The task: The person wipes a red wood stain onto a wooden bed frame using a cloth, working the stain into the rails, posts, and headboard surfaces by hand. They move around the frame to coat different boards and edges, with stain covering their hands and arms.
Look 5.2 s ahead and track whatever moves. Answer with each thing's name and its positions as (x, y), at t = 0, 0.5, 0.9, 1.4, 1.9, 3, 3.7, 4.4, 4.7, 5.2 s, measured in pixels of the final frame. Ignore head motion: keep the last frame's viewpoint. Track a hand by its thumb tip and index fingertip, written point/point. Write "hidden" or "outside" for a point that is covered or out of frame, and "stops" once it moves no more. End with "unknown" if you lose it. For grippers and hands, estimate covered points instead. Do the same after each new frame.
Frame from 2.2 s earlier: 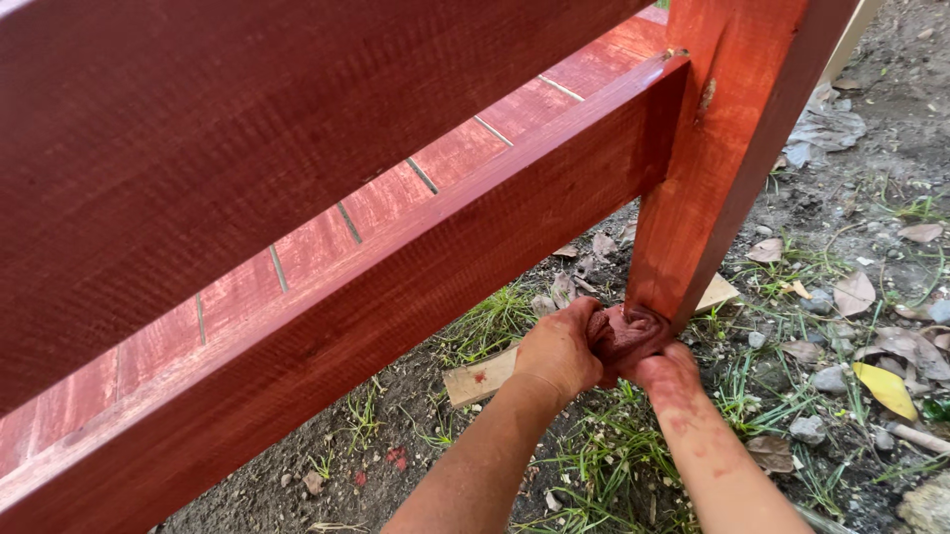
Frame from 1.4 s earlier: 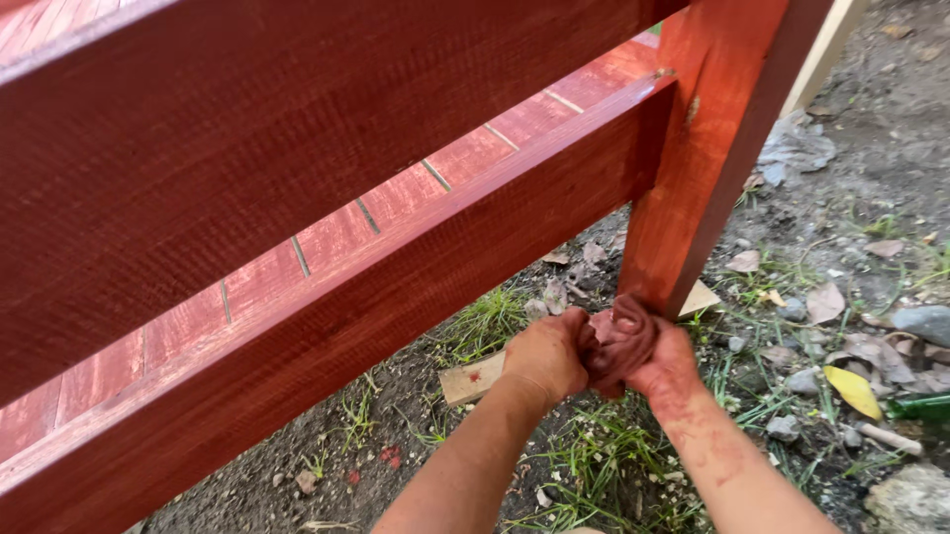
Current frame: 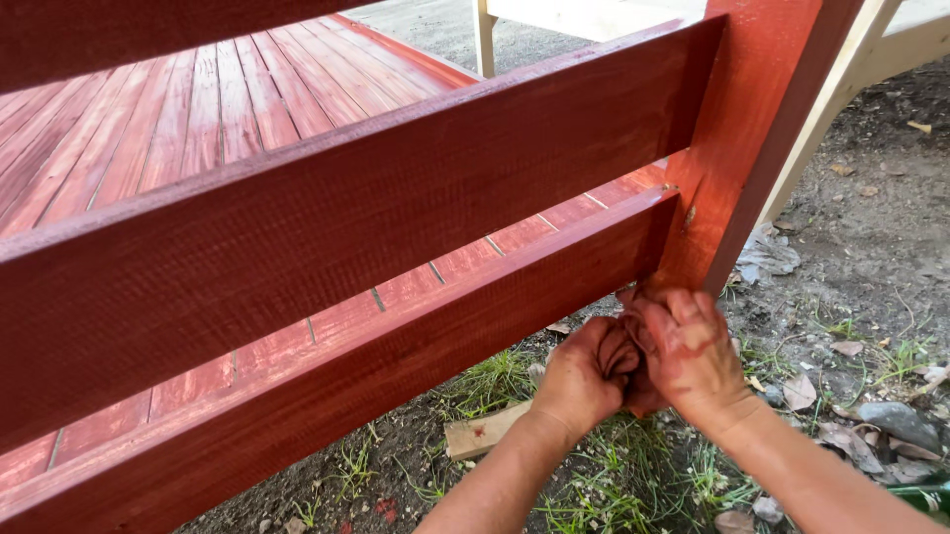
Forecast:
red-stained cloth: (626, 356) (618, 357) (603, 408) (590, 430) (599, 405) (591, 413) (582, 419) (583, 431) (582, 437) (605, 412)
left hand: (628, 368)/(634, 340) (621, 366)/(618, 344) (602, 412)/(600, 389) (563, 421)/(560, 397) (576, 404)/(572, 381) (558, 417)/(556, 393) (546, 421)/(547, 390) (550, 422)/(553, 396) (545, 418)/(550, 395) (576, 421)/(582, 395)
right hand: (649, 332)/(633, 298) (637, 338)/(634, 322) (619, 400)/(615, 383) (610, 392)/(604, 381) (615, 375)/(602, 357) (624, 365)/(609, 352) (622, 377)/(619, 360) (618, 388)/(621, 368) (617, 405)/(614, 383) (641, 396)/(632, 383)

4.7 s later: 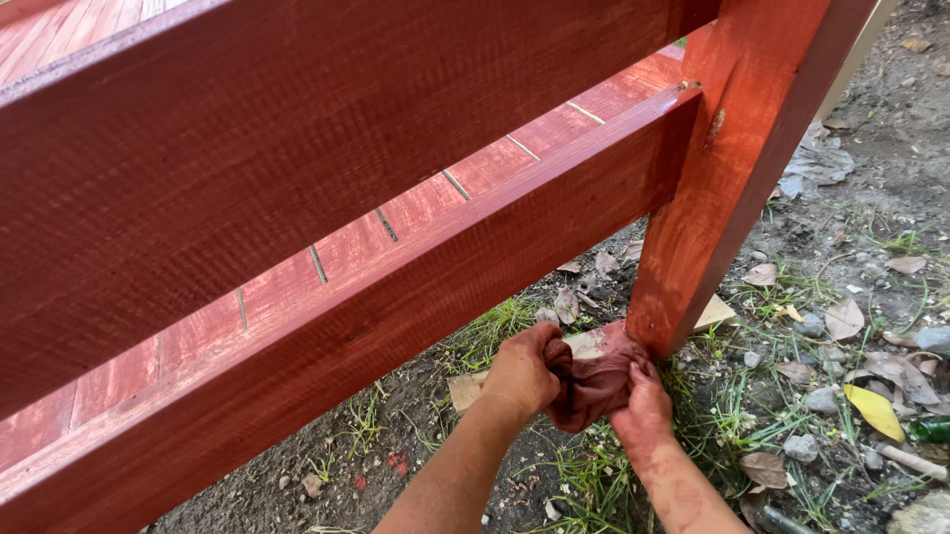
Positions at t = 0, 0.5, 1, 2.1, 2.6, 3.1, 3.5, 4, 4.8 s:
red-stained cloth: (594, 380) (619, 353) (636, 309) (682, 291) (699, 298) (703, 275) (698, 307) (730, 351) (711, 346)
left hand: (553, 364)/(558, 339) (585, 367)/(592, 338) (593, 330)/(597, 310) (719, 190)/(699, 165) (719, 273)/(686, 196) (689, 317)/(688, 249) (706, 326)/(699, 282) (626, 318)/(627, 296) (622, 319)/(629, 303)
right hand: (632, 344)/(629, 320) (659, 333)/(650, 318) (676, 286)/(657, 275) (676, 307)/(643, 309) (759, 313)/(678, 278) (710, 280)/(693, 259) (744, 286)/(693, 259) (719, 330)/(721, 311) (695, 312)/(716, 308)

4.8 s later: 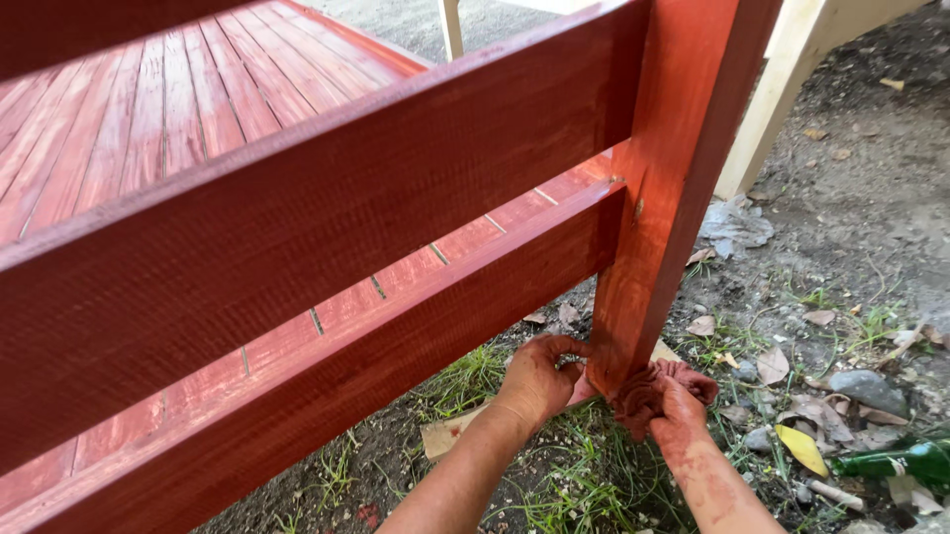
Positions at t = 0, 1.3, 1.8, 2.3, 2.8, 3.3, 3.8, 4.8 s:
red-stained cloth: (658, 392) outside outside outside outside (683, 198) (642, 289) (617, 326)
left hand: (579, 367)/(585, 352) (595, 337)/(611, 316) (592, 328)/(606, 308) (563, 332)/(589, 308) (548, 346)/(574, 323) (520, 358)/(547, 333) (524, 372)/(547, 348) (516, 428)/(536, 407)
right hand: (642, 360)/(660, 357) outside outside unknown

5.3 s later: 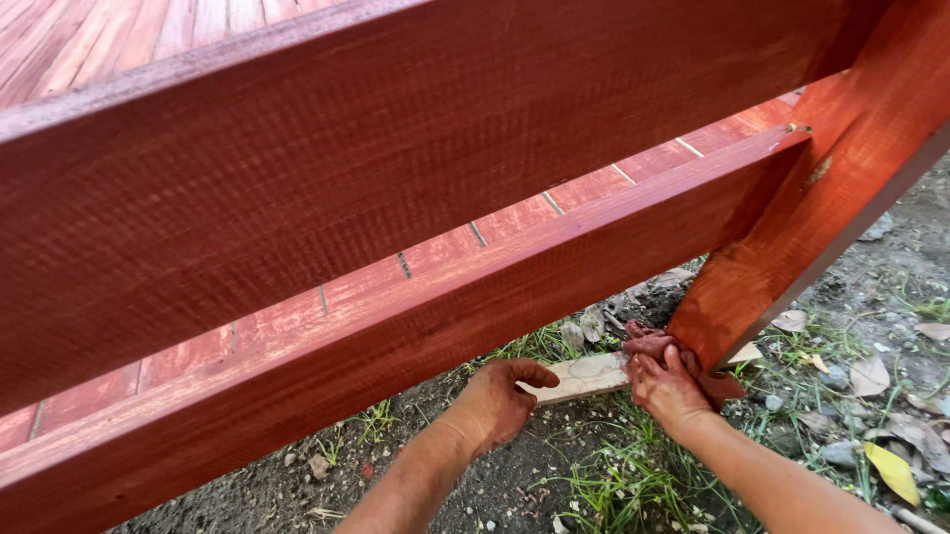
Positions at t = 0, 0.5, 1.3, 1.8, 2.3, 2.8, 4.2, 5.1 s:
red-stained cloth: (663, 356) (681, 333) (845, 156) (816, 219) (727, 280) (720, 300) (688, 304) (658, 313)
left hand: (525, 403)/(552, 389) (535, 395)/(564, 377) (661, 371)/(671, 357) (857, 300)/(812, 236) (759, 277)/(790, 258) (732, 357)/(748, 300) (690, 336)/(683, 306) (665, 326)/(659, 308)
right hand: (640, 384)/(622, 353) (670, 372)/(662, 355) (819, 210)/(801, 143) (828, 211)/(850, 134) (815, 309)/(780, 230) (807, 323)/(788, 306) (710, 219)/(791, 149) (701, 215)/(749, 174)

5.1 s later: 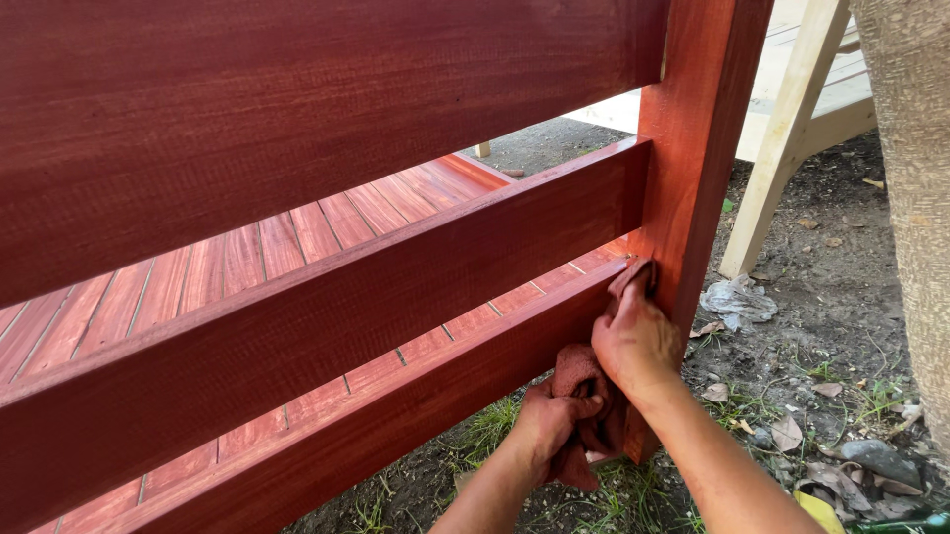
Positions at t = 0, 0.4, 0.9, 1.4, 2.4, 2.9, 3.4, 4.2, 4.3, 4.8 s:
red-stained cloth: (592, 393) (592, 391) (597, 399) (603, 402) (609, 385) (599, 398) (588, 417) (600, 429) (603, 425) (637, 427)
left hand: (597, 402)/(592, 389) (590, 401)/(587, 391) (600, 406)/(598, 396) (606, 408)/(605, 405) (610, 396)/(611, 389) (602, 407)/(602, 406) (593, 420)/(592, 425) (606, 420)/(604, 424) (607, 420)/(604, 422) (638, 426)/(635, 421)
right hand: (608, 317)/(635, 286) (606, 313)/(627, 294) (608, 320)/(633, 298) (630, 312)/(636, 290) (612, 289)/(627, 267) (610, 316)/(628, 297) (613, 345)/(643, 295) (617, 348)/(644, 291) (624, 343)/(641, 297) (659, 352)/(656, 309)

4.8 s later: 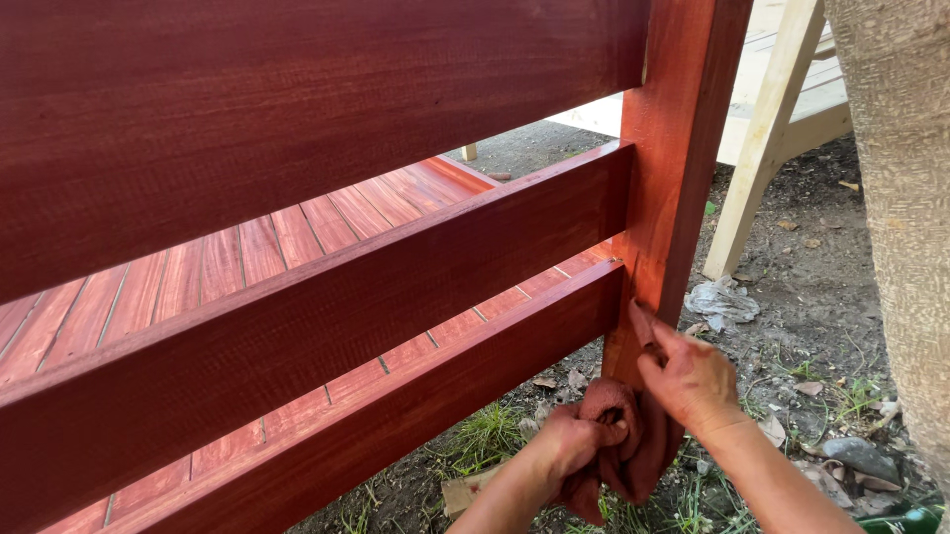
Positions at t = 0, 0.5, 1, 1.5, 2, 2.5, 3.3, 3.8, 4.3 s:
red-stained cloth: (623, 430) (601, 390) (595, 394) (545, 423) (471, 475) outside outside outside outside
left hand: (624, 429)/(622, 424) (601, 388)/(604, 392) (591, 395)/(597, 398) (547, 418)/(552, 425) (482, 458)/(488, 457) outside/(363, 518) outside outside outside
right hand: (644, 355)/(642, 312) (610, 294)/(617, 270) (605, 295)/(611, 273) (545, 330)/(546, 299) (457, 377)/(464, 351) (302, 475)/(321, 429) outside outside outside

